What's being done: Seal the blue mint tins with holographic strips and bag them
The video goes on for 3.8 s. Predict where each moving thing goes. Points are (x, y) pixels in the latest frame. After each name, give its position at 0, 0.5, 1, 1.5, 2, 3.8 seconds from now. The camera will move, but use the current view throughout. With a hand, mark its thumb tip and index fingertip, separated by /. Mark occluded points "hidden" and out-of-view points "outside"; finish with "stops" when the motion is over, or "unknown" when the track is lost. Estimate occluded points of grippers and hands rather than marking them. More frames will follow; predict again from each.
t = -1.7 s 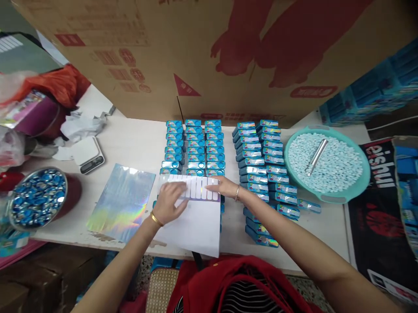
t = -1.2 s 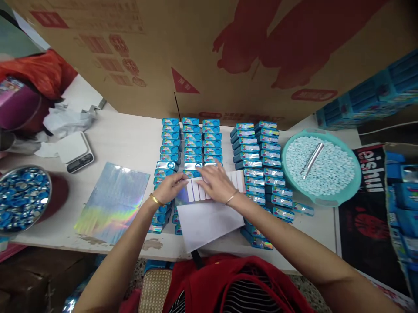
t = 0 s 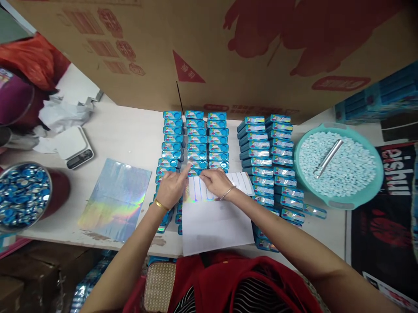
holographic seal strip: (185, 162) (185, 159) (144, 148) (202, 154) (230, 134) (225, 121)
left hand: (184, 178)/(191, 164) (183, 183)/(187, 166) (163, 185)/(140, 165) (200, 158)/(182, 136) (226, 135)/(213, 116) (217, 120)/(215, 123)
right hand: (201, 176)/(201, 182) (198, 177)/(198, 183) (193, 176)/(190, 174) (216, 149)/(215, 158) (238, 133)/(236, 141) (235, 119)/(233, 127)

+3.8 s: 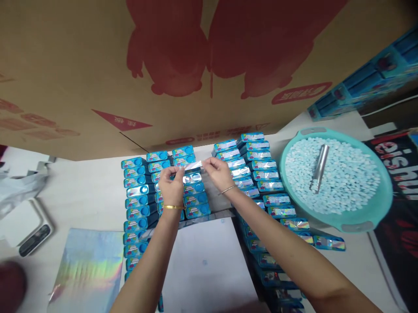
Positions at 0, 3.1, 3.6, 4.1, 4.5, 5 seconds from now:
holographic sticker sheet: (88, 271) (101, 285) outside hidden hidden hidden
left hand: (182, 168)/(181, 171) (72, 272)/(58, 274) outside unknown

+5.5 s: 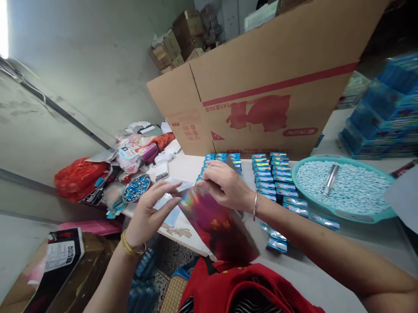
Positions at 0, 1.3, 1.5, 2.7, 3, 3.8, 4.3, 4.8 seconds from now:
holographic sticker sheet: (216, 222) (182, 180) (191, 184) (214, 169) (215, 169) (215, 169) (218, 157) (218, 157)
holographic seal strip: hidden hidden hidden hidden hidden (230, 164) (226, 154) (236, 147)
left hand: (180, 200)/(183, 185) (178, 169)/(177, 173) (190, 170)/(188, 168) (229, 161)/(231, 162) (229, 165)/(232, 165) (228, 169)/(230, 168) (222, 153)/(219, 155) (232, 148)/(231, 149)
right hand: (201, 182)/(208, 190) (197, 174)/(201, 179) (200, 175)/(203, 179) (229, 157)/(232, 165) (230, 159)/(233, 166) (230, 161)/(232, 166) (236, 152)/(231, 158) (241, 146)/(242, 150)

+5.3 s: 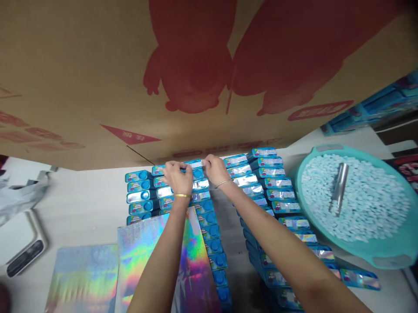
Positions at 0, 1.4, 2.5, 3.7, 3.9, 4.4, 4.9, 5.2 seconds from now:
holographic sticker sheet: (167, 265) (175, 297) (172, 274) (175, 309) outside outside (177, 306) (177, 306)
holographic seal strip: hidden hidden hidden hidden hidden hidden (177, 236) (200, 213)
left hand: (188, 166)/(186, 168) (187, 223)/(193, 218) (188, 175)/(188, 179) (177, 220)/(175, 219) (181, 223)/(177, 222) (182, 233)/(189, 224) (175, 249)/(167, 252) (194, 214)/(189, 218)
right hand: (205, 160)/(203, 165) (193, 209)/(194, 213) (208, 170)/(209, 177) (184, 216)/(186, 213) (185, 222)/(187, 216) (189, 215)/(188, 216) (207, 229)/(196, 220) (210, 208)/(211, 217)

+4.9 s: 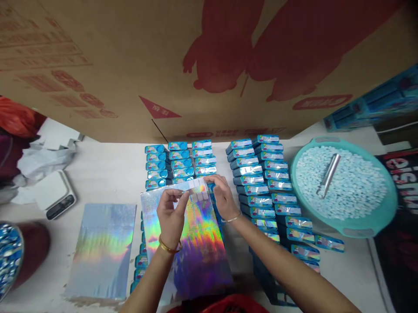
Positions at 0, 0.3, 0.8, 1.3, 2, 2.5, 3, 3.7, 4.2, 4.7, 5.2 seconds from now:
holographic sticker sheet: (186, 242) (186, 242) (186, 242) (186, 242) (181, 239) (179, 239) (180, 238) (181, 232) (181, 232) (177, 236) (174, 235)
holographic seal strip: (189, 185) (207, 175) (213, 176) (211, 176) hidden hidden hidden (210, 179) stops
holographic seal strip: hidden hidden hidden hidden hidden hidden (179, 209) (217, 187) (214, 187) (211, 189) (211, 189)
left hand: (187, 194)/(181, 197) (202, 175)/(198, 179) (207, 178)/(207, 181) (207, 177)/(201, 169) (175, 185)/(172, 185) (180, 188)/(186, 183) (172, 209)/(166, 211) (209, 187)/(208, 190) (207, 186)/(197, 177) (166, 184)/(164, 175) (169, 188)/(170, 182)
right hand: (212, 183)/(203, 181) (216, 171)/(215, 180) (223, 174)/(222, 180) (224, 180)/(218, 172) (186, 181)/(186, 179) (184, 179)/(187, 182) (190, 180)/(186, 177) (227, 185)/(227, 193) (226, 194)/(217, 185) (181, 186)/(175, 178) (173, 180)/(173, 179)

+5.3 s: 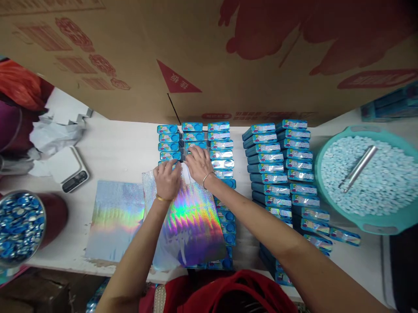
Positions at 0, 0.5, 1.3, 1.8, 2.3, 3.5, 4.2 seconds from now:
holographic sticker sheet: (185, 216) (185, 216) (186, 213) (186, 213) (188, 215) (189, 225) (193, 227)
holographic seal strip: hidden (184, 203) (235, 182) (228, 181) stops
holographic seal strip: hidden hidden hidden hidden hidden (174, 203) (241, 204)
left hand: (181, 170)/(183, 164) (178, 204)/(172, 207) (224, 181)/(223, 183) (225, 179)/(212, 170) (169, 171)/(168, 164) (165, 208)/(158, 210) (233, 201)/(228, 204)
right hand: (186, 161)/(185, 161) (185, 164)/(183, 158) (245, 182)/(244, 188) (242, 191)/(232, 180) (187, 170)/(183, 163) (181, 171)/(179, 169) (255, 202)/(252, 208)

